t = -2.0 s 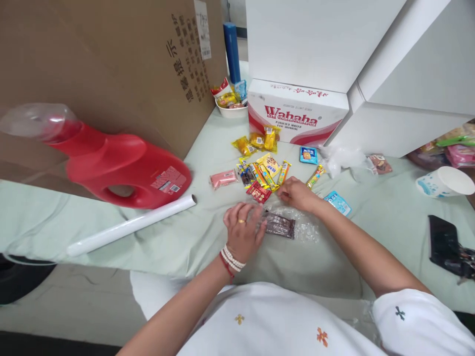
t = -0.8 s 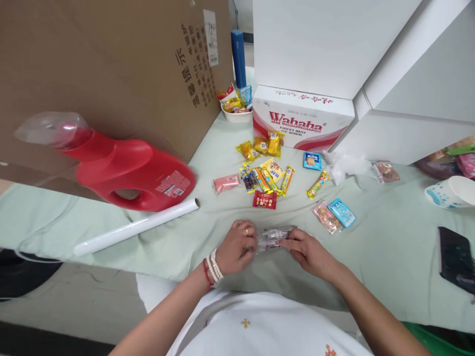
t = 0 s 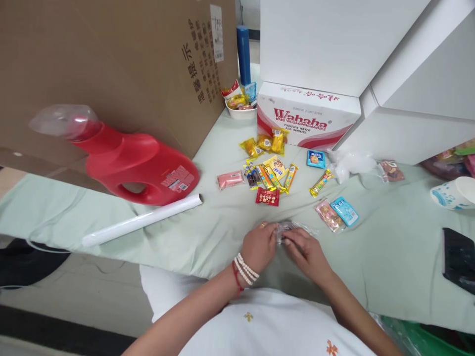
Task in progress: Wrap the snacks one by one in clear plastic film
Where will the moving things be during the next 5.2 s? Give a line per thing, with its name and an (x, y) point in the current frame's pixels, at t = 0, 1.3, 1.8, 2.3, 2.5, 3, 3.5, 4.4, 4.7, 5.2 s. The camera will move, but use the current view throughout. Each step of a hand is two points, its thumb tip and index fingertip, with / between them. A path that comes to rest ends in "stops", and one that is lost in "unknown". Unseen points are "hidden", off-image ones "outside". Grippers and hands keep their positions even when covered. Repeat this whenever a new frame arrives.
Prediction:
dark brown snack packet: (284, 233) (327, 222) (358, 200) (382, 182) (381, 183) (379, 187) stops
clear plastic film sheet: (286, 231) (326, 222) (357, 200) (382, 182) hidden hidden hidden hidden hidden hidden
clear plastic film sheet: hidden hidden hidden hidden (390, 181) (294, 235) (282, 231) (274, 221) (267, 221) (281, 215)
left hand: (275, 231)/(281, 231) (252, 240)/(246, 242) (227, 252)/(225, 250) (229, 253)/(225, 254) (231, 253)/(230, 252) (287, 223)/(287, 221) (264, 217)/(263, 220) (252, 216)/(249, 220) (231, 237)/(220, 230) (255, 231)/(257, 235)
right hand: (290, 240)/(281, 234) (342, 241)/(340, 223) unknown

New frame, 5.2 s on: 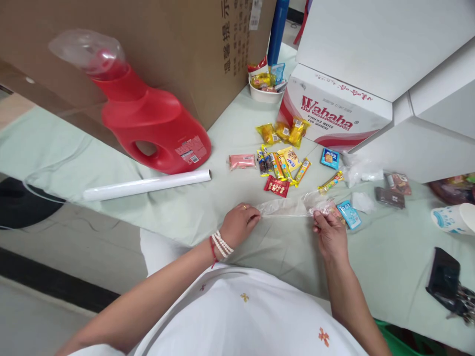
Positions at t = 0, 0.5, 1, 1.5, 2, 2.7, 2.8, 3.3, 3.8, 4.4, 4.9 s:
clear plastic film sheet: (288, 207) (288, 217) (289, 219) (289, 217) (283, 218) (290, 211) (291, 210) (290, 209) (266, 214) (286, 224) (269, 210)
left hand: (260, 217)/(261, 221) (256, 208)/(251, 216) (248, 211)/(243, 205) (255, 254)/(263, 247) (256, 253)/(262, 253) (265, 233)/(266, 238) (267, 233)/(267, 236) (263, 230)/(267, 235) (250, 228)/(262, 228) (213, 210)/(212, 219) (229, 204)/(228, 215)
right hand: (315, 212)/(316, 215) (322, 216)/(322, 215) (327, 211)/(326, 210) (315, 226)/(313, 228) (308, 236)/(306, 238) (288, 234)/(287, 243) (290, 229)/(285, 242) (287, 231)/(282, 217) (273, 219)/(271, 224) (319, 218)/(317, 225) (297, 207)/(296, 214)

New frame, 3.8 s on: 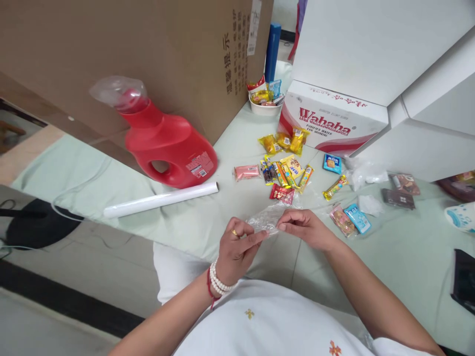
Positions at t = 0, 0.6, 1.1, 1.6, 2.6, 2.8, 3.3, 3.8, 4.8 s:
clear plastic film sheet: (273, 220) (286, 231) (274, 219) (284, 228) (300, 235) (293, 239) (296, 244) (295, 237) (295, 237)
pink snack packet: (246, 172) (246, 172) (246, 172) (246, 172) (246, 172) (246, 172) (246, 172) (239, 171) (337, 173)
left hand: (258, 236)/(270, 235) (223, 220)/(222, 228) (237, 213)/(236, 224) (269, 213)/(267, 218) (261, 223)/(270, 222) (266, 227)/(279, 221) (269, 236)/(268, 212) (270, 240)/(268, 212) (270, 241)/(266, 215)
right hand: (280, 226)/(278, 231) (324, 222)/(323, 229) (303, 213)/(303, 220) (295, 226)/(296, 232) (343, 223)/(345, 217) (315, 238)/(306, 229) (317, 228)/(309, 225) (242, 177)/(240, 170) (330, 170)/(334, 176)

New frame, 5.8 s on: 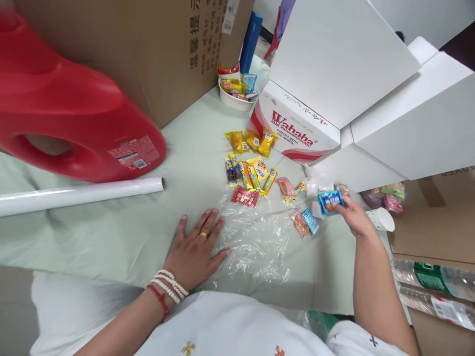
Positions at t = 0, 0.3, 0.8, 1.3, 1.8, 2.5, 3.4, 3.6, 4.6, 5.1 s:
clear plastic film sheet: (252, 240) (252, 240) (252, 240) (252, 240) (252, 240) (248, 251) (250, 231) (248, 225) (248, 226) (254, 236)
dark blue biscuit packet: (331, 202) (314, 220) (318, 228) (286, 234) (246, 236) stops
light blue snack packet: (310, 221) (310, 221) (315, 225) (283, 239) (248, 239) (262, 235) (262, 235) (262, 235) (262, 235) (258, 232)
left hand: (226, 248)/(226, 220) (227, 247)/(225, 220) (227, 249)/(225, 220) (226, 259)/(221, 225) (223, 257)/(219, 225) (209, 224)/(216, 210) (218, 232)/(217, 239) (214, 220)/(211, 225) (225, 222)/(223, 197) (213, 229)/(223, 233)
right hand: (328, 201)/(327, 201) (314, 222)/(317, 226) (316, 230)/(319, 220) (287, 239)/(284, 225) (251, 236)/(247, 227) (273, 264)/(265, 265) (271, 226)/(268, 229) (275, 219)/(270, 221) (260, 208)/(254, 209) (249, 256)/(236, 257)

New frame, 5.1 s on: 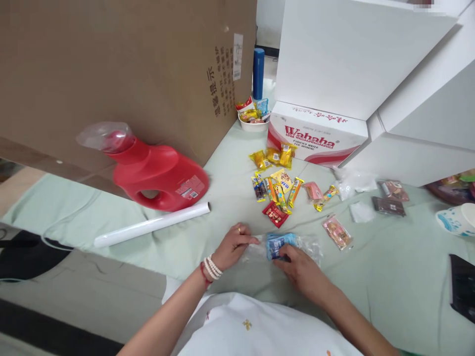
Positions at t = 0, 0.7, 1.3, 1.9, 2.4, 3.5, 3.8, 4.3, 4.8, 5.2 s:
clear plastic film sheet: (284, 247) (296, 244) (282, 247) (300, 239) hidden hidden hidden hidden hidden hidden
dark blue biscuit packet: (281, 247) (280, 242) (280, 247) (295, 240) hidden (401, 228) stops
clear plastic film sheet: (362, 212) (362, 212) (362, 212) (362, 212) (362, 212) (298, 240) (292, 238) (287, 240) (279, 233) (278, 231)
small crumpled plastic film piece: hidden hidden hidden hidden hidden hidden hidden (323, 237) (351, 212) (351, 212)
left hand: (248, 241)/(258, 245) (271, 239)/(279, 241) (278, 246)/(273, 241) (282, 251)/(281, 248) (222, 255)/(220, 254) (307, 242)/(298, 245) (292, 243)/(287, 248) (284, 245)/(280, 247) (269, 244)/(276, 244) (259, 244)/(264, 238)
right hand: (285, 267)/(273, 267) (280, 270)/(269, 261) (292, 248)/(286, 249) (307, 256)/(300, 237) unknown

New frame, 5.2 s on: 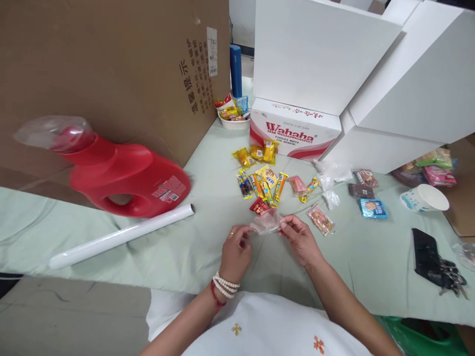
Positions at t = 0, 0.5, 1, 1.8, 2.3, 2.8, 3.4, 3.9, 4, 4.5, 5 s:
clear plastic film sheet: (266, 224) (272, 227) (269, 234) (271, 241) (269, 230) (270, 240) (273, 233) (262, 265) (263, 262) (269, 252) (268, 242)
left hand: (247, 239)/(253, 232) (265, 228)/(266, 228) (260, 227)/(256, 231) (264, 243)/(257, 233) (267, 261)/(271, 234) (253, 281)/(265, 277) (282, 256)/(279, 262) (227, 263)/(223, 251) (230, 266)/(228, 243) (254, 241)/(255, 236) (241, 226)/(237, 229)
right hand: (281, 223)/(281, 225) (291, 221)/(289, 224) (277, 233)/(277, 226) (289, 223)/(290, 226) (286, 222)/(287, 227) (287, 219)/(287, 223) (288, 241)/(296, 224) (295, 257)/(294, 237) (290, 259)/(286, 234) (281, 242)/(284, 253) (294, 235)/(295, 225)

